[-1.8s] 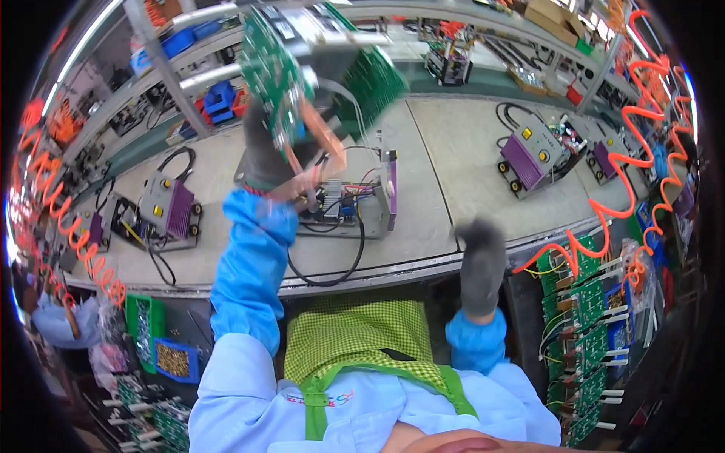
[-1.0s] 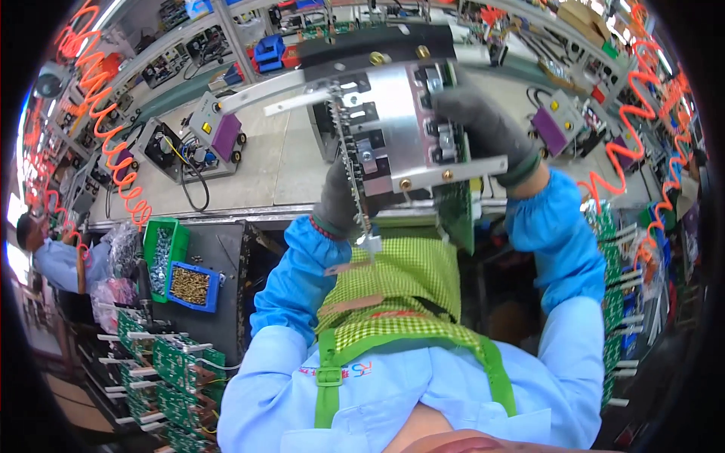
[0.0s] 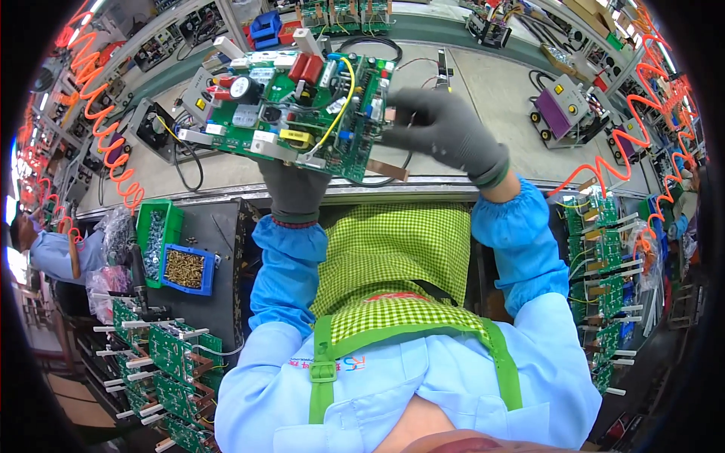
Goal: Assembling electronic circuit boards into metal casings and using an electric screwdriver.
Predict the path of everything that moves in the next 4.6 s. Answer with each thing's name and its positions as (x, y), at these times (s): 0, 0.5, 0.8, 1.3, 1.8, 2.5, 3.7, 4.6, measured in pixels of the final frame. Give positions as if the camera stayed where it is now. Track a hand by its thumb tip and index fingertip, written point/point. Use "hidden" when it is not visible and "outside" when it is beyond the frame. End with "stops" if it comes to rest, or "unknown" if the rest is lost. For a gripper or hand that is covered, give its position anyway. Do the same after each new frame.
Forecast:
green circuit board assembly with heatsink: (300, 108) (302, 108) (306, 110) (287, 109) (293, 158) (283, 113) (398, 78) (421, 75)
open grey and purple metal casing: (436, 85) (436, 85) (436, 85) (436, 85) (436, 85) (401, 117) (397, 123) (401, 117)
left hand: (257, 137)/(289, 104) (256, 138)/(291, 102) (272, 134)/(302, 99) (256, 133)/(284, 101) (282, 156)/(312, 127) (252, 144)/(273, 118) (374, 102)/(366, 83) (383, 85)/(383, 72)
right hand: (389, 135)/(388, 107) (451, 119)/(436, 113) (427, 159)/(415, 158) (423, 168)/(421, 142) (396, 165)/(395, 156) (436, 87)/(430, 72) (448, 65)/(443, 66) (451, 58)/(442, 53)

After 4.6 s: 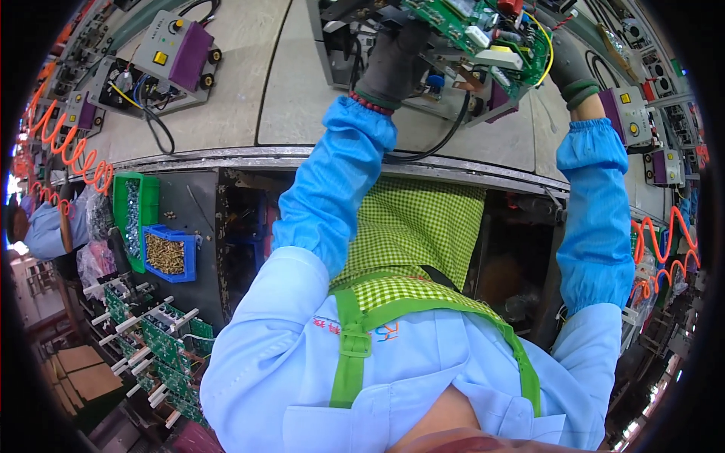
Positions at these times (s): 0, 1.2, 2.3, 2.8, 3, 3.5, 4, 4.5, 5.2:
green circuit board assembly with heatsink: (481, 34) (451, 22) (436, 35) (441, 40) (439, 40) (431, 35) (417, 31) (427, 34) (431, 36)
black power cable: (436, 149) (436, 149) (436, 149) (438, 161) (444, 163) (460, 172) (396, 166) stops
left hand: (423, 35)/(424, 13) (384, 28)/(421, 11) (409, 49)/(408, 36) (391, 39)/(414, 46) (413, 50)/(411, 44) (394, 44)/(406, 35) (405, 44)/(422, 35) (415, 50)/(421, 34) (418, 43)/(421, 33)
right hand: (523, 20)/(510, 8) (521, 26)/(516, 21) (523, 33)/(525, 15) (465, 167)/(462, 145) (470, 169)/(474, 156) (475, 178)/(481, 176) (444, 41)/outside (415, 42)/outside (421, 29)/outside

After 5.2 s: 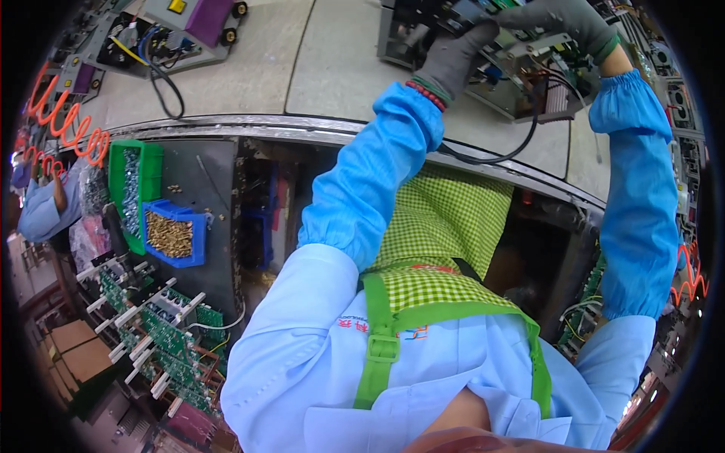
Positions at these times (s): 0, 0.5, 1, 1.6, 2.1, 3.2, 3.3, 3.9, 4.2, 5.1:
green circuit board assembly with heatsink: (515, 34) (487, 24) (498, 25) (487, 22) (501, 18) (488, 14) (475, 6) (507, 26) stops
left hand: (492, 34)/(489, 22) (423, 89)/(408, 77) (426, 72)/(405, 48) (432, 60)/(419, 45) (436, 53)/(427, 54) outside (459, 7)/outside (153, 162)/(145, 159) (155, 156)/(148, 153) (151, 161)/(150, 161)
right hand: (505, 23)/outside (514, 29)/outside (499, 26)/outside (500, 31)/outside (528, 33)/outside (500, 34)/outside (502, 31)/outside (502, 194)/(499, 131) (490, 203)/(490, 151) (478, 212)/(477, 164)

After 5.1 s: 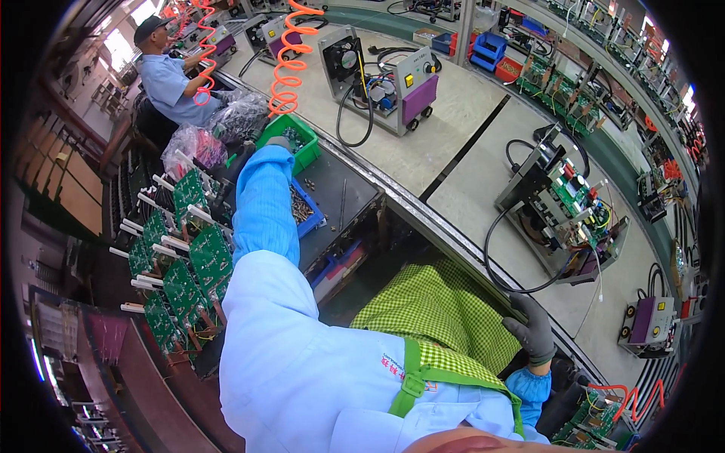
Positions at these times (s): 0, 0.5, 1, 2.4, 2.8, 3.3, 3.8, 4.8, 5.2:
left hand: (284, 152)/(281, 152) (280, 134)/(279, 133) (509, 297)/(521, 292) (567, 274)/(564, 269) (569, 275)/(569, 272) (571, 274)/(566, 275) (568, 277)/(564, 276) (571, 276)/(568, 272) (566, 281)/(563, 274)
right hand: (503, 325)/(515, 295) (495, 323)/(504, 293) (516, 295)/(505, 287) (579, 271)/(581, 272) (581, 273)/(583, 274) (580, 269)/(583, 272) (579, 269)/(581, 272) (575, 266)/(577, 269) (574, 265)/(576, 266)

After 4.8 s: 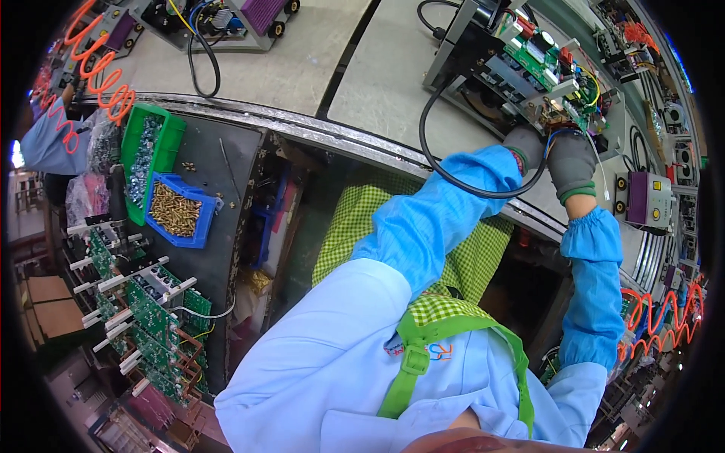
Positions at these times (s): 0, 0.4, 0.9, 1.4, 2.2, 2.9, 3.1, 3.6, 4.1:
open grey and purple metal casing: (515, 96) (515, 96) (515, 96) (528, 102) (515, 118) (509, 127) (507, 126) (510, 128) (515, 128)
left hand: (546, 150)/(540, 144) (540, 155)/(534, 146) (541, 147)/(535, 135) (523, 138)/(525, 133) (532, 157)/(526, 148) (531, 148)/(535, 136) (531, 146)/(535, 133) (531, 148)/(534, 136) (538, 142)/(540, 130)
right hand: (551, 140)/(553, 143) (548, 138)/(550, 138) (548, 139)/(551, 135) (580, 176)/(575, 169) (569, 125)/(563, 116) (584, 121)/(575, 115) (584, 124)/(575, 118) (584, 125)/(573, 119) (591, 123)/(576, 113)

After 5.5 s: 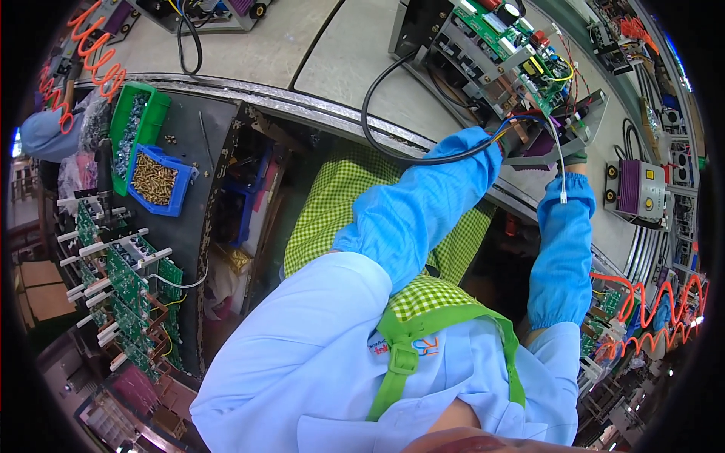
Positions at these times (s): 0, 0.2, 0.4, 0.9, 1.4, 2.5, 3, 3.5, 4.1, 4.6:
open grey and purple metal casing: (493, 88) (494, 87) (494, 87) (500, 72) (509, 60) stops
grey power screwdriver: hidden hidden hidden hidden hidden (459, 216) (572, 249) (494, 233) (431, 213) (434, 177)
left hand: (524, 120)/(526, 110) (521, 121)/(523, 111) (527, 122)/(529, 112) (482, 220)/(491, 208) (270, 82)/(252, 55) (299, 109)/(298, 87) (447, 103)/(451, 101) (442, 53)/(453, 71) (418, 87)/(419, 99) (443, 84)/(434, 94)
right hand: (572, 104)/(559, 94) (565, 123)/(566, 114) (547, 165)/(555, 150) (535, 134)/(544, 129) (541, 196)/(553, 187) (476, 276)/(461, 244) (577, 291)/(584, 267) (473, 293)/(465, 279) (413, 259)/(419, 246) (420, 201)/(418, 205)

